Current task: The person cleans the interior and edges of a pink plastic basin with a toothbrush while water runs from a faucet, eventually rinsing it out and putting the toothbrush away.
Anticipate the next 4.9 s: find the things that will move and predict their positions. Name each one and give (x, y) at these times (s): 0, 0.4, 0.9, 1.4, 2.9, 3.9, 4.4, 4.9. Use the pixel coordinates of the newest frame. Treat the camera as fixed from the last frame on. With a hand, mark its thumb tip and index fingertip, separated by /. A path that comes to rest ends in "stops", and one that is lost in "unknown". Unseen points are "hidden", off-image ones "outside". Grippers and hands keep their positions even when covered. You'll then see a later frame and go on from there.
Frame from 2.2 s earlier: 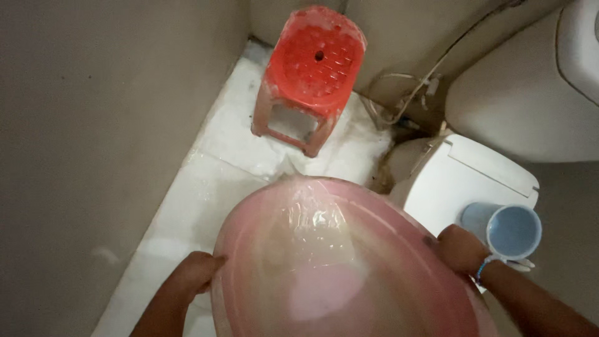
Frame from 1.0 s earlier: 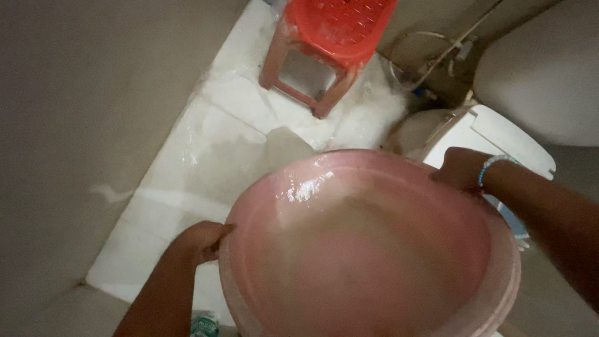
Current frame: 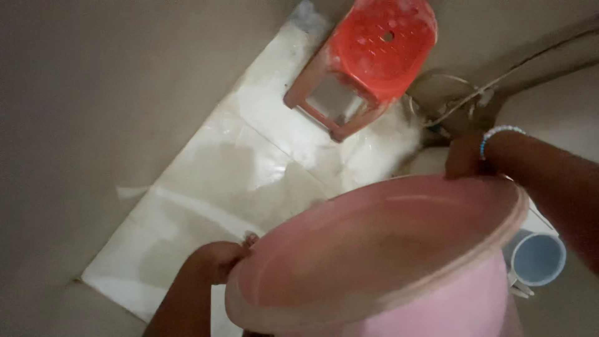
pink oval plastic basin: (384, 271) (372, 273) (373, 271) (381, 215) (507, 63) hidden hidden hidden
left hand: (251, 252)/(255, 259) (247, 251)/(251, 261) (237, 225)/(239, 240) (238, 205)/(238, 222) (294, 124)/(284, 121) (266, 107)/(250, 113) unknown
right hand: (444, 172)/(464, 171) (455, 145)/(474, 146) (447, 158)/(461, 160) (481, 139)/(487, 135) outside outside unknown

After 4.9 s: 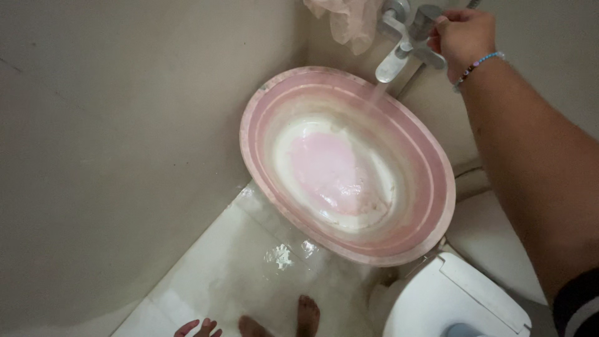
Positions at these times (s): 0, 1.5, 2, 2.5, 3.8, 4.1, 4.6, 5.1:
chrome faucet handle: (429, 18) (430, 26) (430, 26) (431, 16) (413, 27) hidden hidden hidden
right hand: (440, 19)/(437, 20) (440, 125)/(380, 107) (452, 112)/(397, 103) (423, 51)/(443, 11) (391, 68)/(389, 55) (296, 184)/(254, 187) outside outside

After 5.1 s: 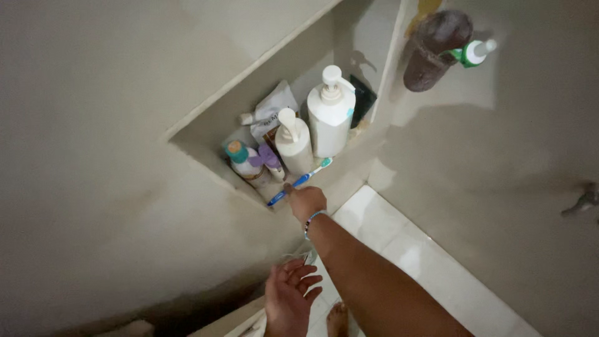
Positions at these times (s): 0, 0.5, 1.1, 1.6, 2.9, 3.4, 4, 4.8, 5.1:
blue and white toothbrush: (301, 181) (365, 226) outside outside outside outside outside outside outside
left hand: (274, 268)/(300, 264) (279, 255)/(300, 263) outside outside outside outside outside outside outside
right hand: (285, 186)/(294, 202) (346, 241)/(347, 247) outside outside outside outside outside outside outside

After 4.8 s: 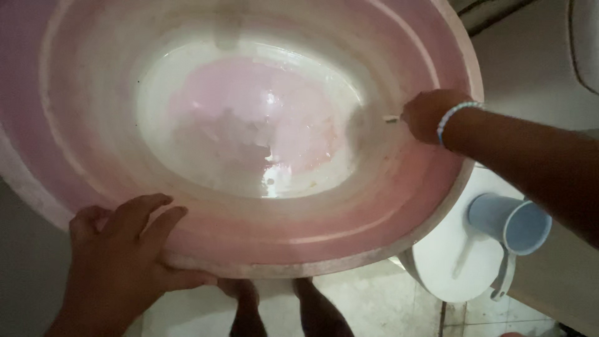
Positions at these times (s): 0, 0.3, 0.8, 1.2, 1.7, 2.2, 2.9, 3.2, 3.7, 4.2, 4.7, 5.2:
pink oval plastic basin: (245, 114) (249, 117) (250, 122) (246, 119) (240, 122) (245, 127) (238, 123) (236, 122) (232, 125) (222, 135) (226, 133) (216, 136)
blue and white toothbrush: (401, 118) (397, 157) (385, 187) (391, 160) (390, 123) (390, 80) (373, 53) (365, 41) (376, 54) (353, 45) (324, 20) (294, 7)
left hand: (204, 289)/(175, 213) (202, 290)/(167, 209) (198, 290)/(165, 211) (201, 288)/(167, 211) (204, 288)/(168, 243) (207, 290)/(173, 249) (210, 286)/(176, 249) (208, 286)/(173, 246) (211, 282)/(175, 245) (177, 204)/(157, 198) (1, 282)/(17, 188) (11, 305)/(29, 206)
right hand: (407, 147)/(406, 146) (408, 156)/(409, 156) (409, 168)/(410, 168) (413, 154)/(414, 153) (412, 102)/(417, 101) (408, 91)/(415, 94) (403, 71)/(404, 71) (395, 49)/(386, 46) (393, 47)/(392, 45) (361, 35)/(375, 30) (346, 20)/(349, 14) (318, 8)/(332, 4)

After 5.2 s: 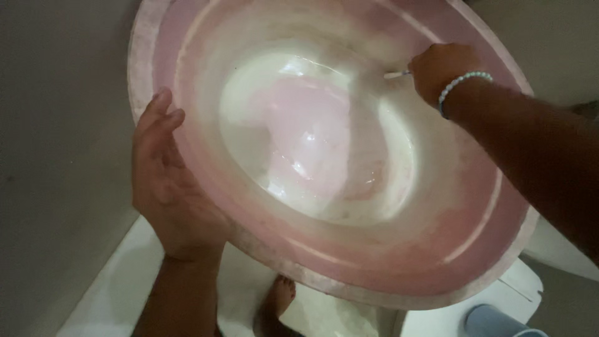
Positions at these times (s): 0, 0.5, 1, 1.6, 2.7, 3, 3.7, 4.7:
pink oval plastic basin: (323, 136) (318, 130) (321, 134) (316, 130) (311, 135) (311, 133) (332, 126) (354, 138)
blue and white toothbrush: (405, 73) (381, 52) (378, 67) (323, 30) (291, 40) (309, 43) (301, 57) (280, 201)
left hand: (148, 177)/(176, 109) (161, 174)/(187, 115) (198, 142)/(188, 117) (225, 144)/(209, 115) (228, 147)/(212, 118) (229, 142)/(212, 118) (194, 144)/(169, 133) (187, 144)/(182, 132)
right hand: (426, 83)/(437, 86) (405, 61)/(407, 56) (392, 59)/(402, 56) (349, 33)/(351, 33) (320, 43)/(318, 42) (325, 38)/(320, 39) (298, 82)/(299, 66) (291, 214)/(271, 198)

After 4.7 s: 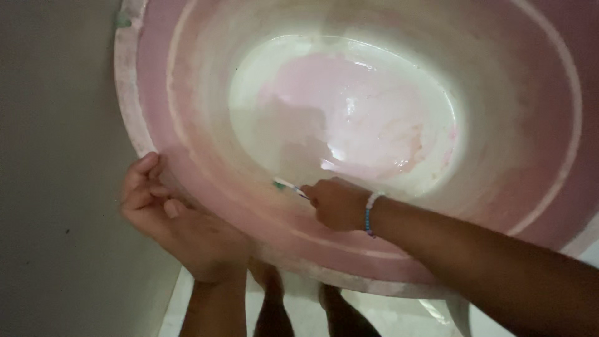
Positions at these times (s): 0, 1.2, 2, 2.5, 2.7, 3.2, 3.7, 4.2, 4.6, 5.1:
pink oval plastic basin: (348, 114) (352, 129) (360, 129) (364, 124) (370, 126) (364, 132) (352, 132) (357, 134) (360, 131) (362, 122)
blue and white toothbrush: (302, 193) (361, 219) (421, 201) (452, 148) (421, 164) (417, 169) (422, 171) (418, 171) (397, 146) (396, 145)
left hand: (168, 196)/(167, 180) (177, 199)/(169, 181) (187, 201)/(182, 192) (206, 203)/(196, 190) (237, 207)/(219, 202) (244, 235)/(239, 238) (221, 242)/(222, 250) (234, 236)/(235, 244) (240, 240)/(243, 234) (237, 231)/(233, 227)
right hand: (317, 203)/(294, 191) (365, 236)/(339, 222) (444, 209)/(418, 204) (454, 174)/(459, 163) (409, 207)/(416, 197) (379, 178)/(381, 183) (382, 178)/(398, 176) (369, 173)/(378, 170) (393, 161)/(410, 159) (407, 169)/(409, 152)

